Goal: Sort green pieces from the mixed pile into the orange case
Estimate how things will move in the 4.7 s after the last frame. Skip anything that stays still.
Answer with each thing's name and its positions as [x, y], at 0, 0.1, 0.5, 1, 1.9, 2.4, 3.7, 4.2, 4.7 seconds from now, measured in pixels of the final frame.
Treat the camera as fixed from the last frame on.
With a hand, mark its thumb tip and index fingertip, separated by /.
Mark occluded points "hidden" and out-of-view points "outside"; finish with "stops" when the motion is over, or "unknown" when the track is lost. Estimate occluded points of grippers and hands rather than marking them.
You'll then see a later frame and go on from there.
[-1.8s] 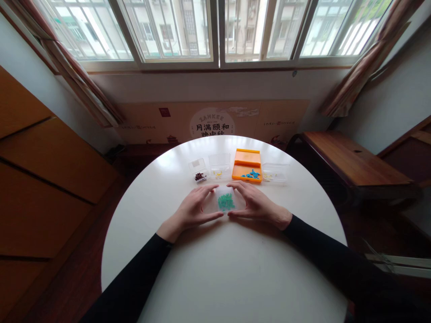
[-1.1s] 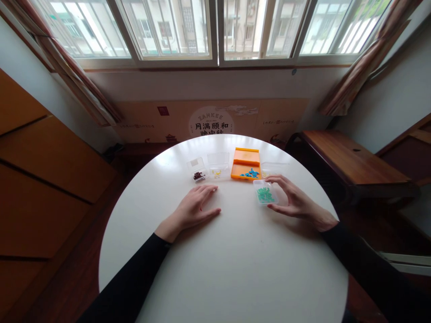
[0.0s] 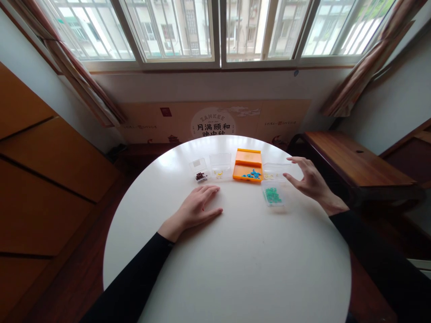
small clear box of pale pieces: [273, 173] [273, 173] [273, 171] [257, 173] [221, 198] [220, 199] [274, 169] [270, 169] [268, 168]
left hand: [221, 210]/[221, 191] [221, 210]/[221, 191] [221, 211]/[221, 191] [220, 205]/[220, 188] [221, 209]/[218, 192] [222, 208]/[218, 193] [217, 203]/[219, 193] [217, 203]/[220, 193] [212, 194]/[213, 188]
right hand: [286, 174]/[286, 160] [285, 172]/[284, 164] [286, 163]/[284, 163] [271, 164]/[270, 163] [232, 206]/[225, 203] [232, 206]/[228, 205] [268, 170]/[280, 165] [270, 173]/[273, 166] [268, 169]/[269, 163]

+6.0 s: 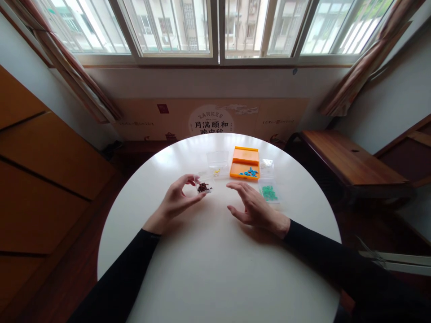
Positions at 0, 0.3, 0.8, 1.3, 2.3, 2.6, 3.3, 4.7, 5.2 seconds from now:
small clear box of dark pieces: [203, 186] [216, 196] [217, 196] [217, 196] [239, 184] [267, 163] stops
clear box of yellow pieces: [218, 169] [218, 169] [218, 169] [218, 169] [218, 169] [218, 169] [218, 169] [214, 191] [214, 191]
left hand: [204, 193]/[199, 182] [216, 205]/[213, 190] [218, 201]/[215, 193] [217, 203]/[216, 190] [214, 202]/[219, 196] [214, 203]/[219, 196] [214, 202]/[218, 196] [209, 191]/[203, 176] [209, 187]/[204, 171]
right hand: [231, 207]/[226, 187] [229, 205]/[222, 191] [230, 205]/[221, 198] [231, 206]/[222, 198] [237, 195]/[238, 178] [262, 168]/[268, 156] [257, 172]/[257, 165] [230, 208]/[220, 194] [230, 209]/[220, 192]

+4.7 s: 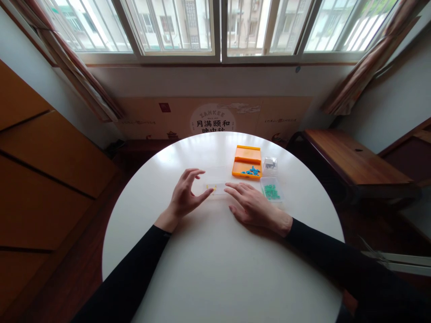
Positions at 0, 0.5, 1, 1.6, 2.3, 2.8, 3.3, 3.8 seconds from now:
clear box of yellow pieces: [216, 189] [216, 189] [217, 186] [216, 189] [218, 188] [225, 186] [227, 190] [269, 179]
left hand: [211, 189]/[205, 174] [212, 185]/[207, 169] [213, 188]/[213, 187] [214, 188]/[214, 181] [210, 193]/[210, 176] [212, 190]/[215, 184] stops
right hand: [233, 206]/[223, 192] [233, 207]/[222, 190] [233, 204]/[224, 184] [233, 207]/[220, 190] [233, 207]/[227, 195] [233, 202]/[231, 191] [233, 202]/[232, 188] [262, 185]/[274, 178]

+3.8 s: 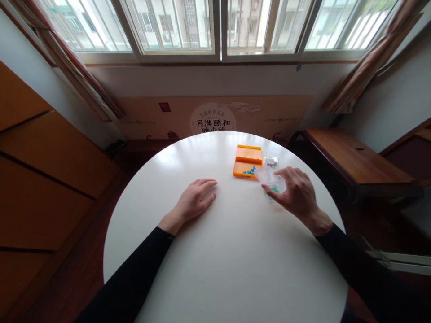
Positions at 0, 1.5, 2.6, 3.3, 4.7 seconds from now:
orange hinged case: [248, 164] [248, 164] [247, 167] [219, 182] [218, 182]
left hand: [214, 194]/[218, 185] [215, 194]/[218, 187] [231, 182]/[235, 176] [208, 195]/[205, 198] [210, 184]/[204, 173]
right hand: [264, 185]/[276, 178] [272, 194]/[267, 175] [252, 210]/[242, 203] [230, 196]/[227, 174] [225, 191]/[227, 173]

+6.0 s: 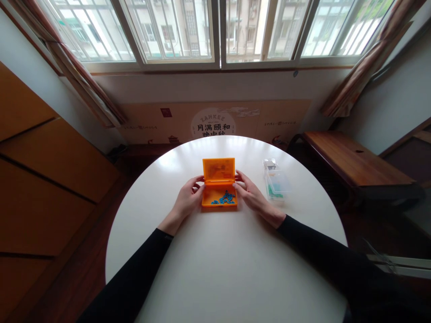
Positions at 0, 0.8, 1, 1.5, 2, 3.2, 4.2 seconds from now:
orange hinged case: [220, 190] [219, 196] [219, 196] [220, 193] [224, 187] [252, 169] [253, 169]
left hand: [206, 184]/[205, 178] [203, 184]/[206, 184] [212, 194]/[210, 182] [214, 198]/[210, 182] [218, 199]/[213, 181] [246, 181]/[242, 159] [240, 183]/[236, 161]
right hand: [234, 183]/[232, 170] [237, 182]/[229, 186] [226, 197]/[223, 186] [222, 206]/[224, 188] [234, 200]/[233, 194] [239, 217]/[236, 216] [241, 216]/[237, 214]

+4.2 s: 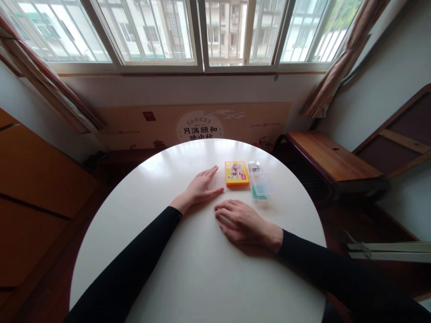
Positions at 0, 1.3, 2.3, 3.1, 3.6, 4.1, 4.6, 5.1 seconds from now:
orange hinged case: [236, 174] [236, 174] [236, 174] [236, 174] [236, 174] [234, 175] [209, 198] [203, 197]
left hand: [224, 190]/[219, 167] [205, 223]/[206, 203] [215, 247]/[214, 206] [213, 241]/[215, 206] [228, 195]/[222, 162] [228, 189]/[225, 161] [210, 218]/[194, 180] [209, 216]/[190, 178]
right hand: [222, 226]/[218, 224] [231, 222]/[226, 204] [225, 234]/[219, 202] [226, 233]/[220, 204] [232, 219]/[228, 211] [233, 216]/[231, 211] [204, 210]/[209, 189] [206, 194]/[203, 188]

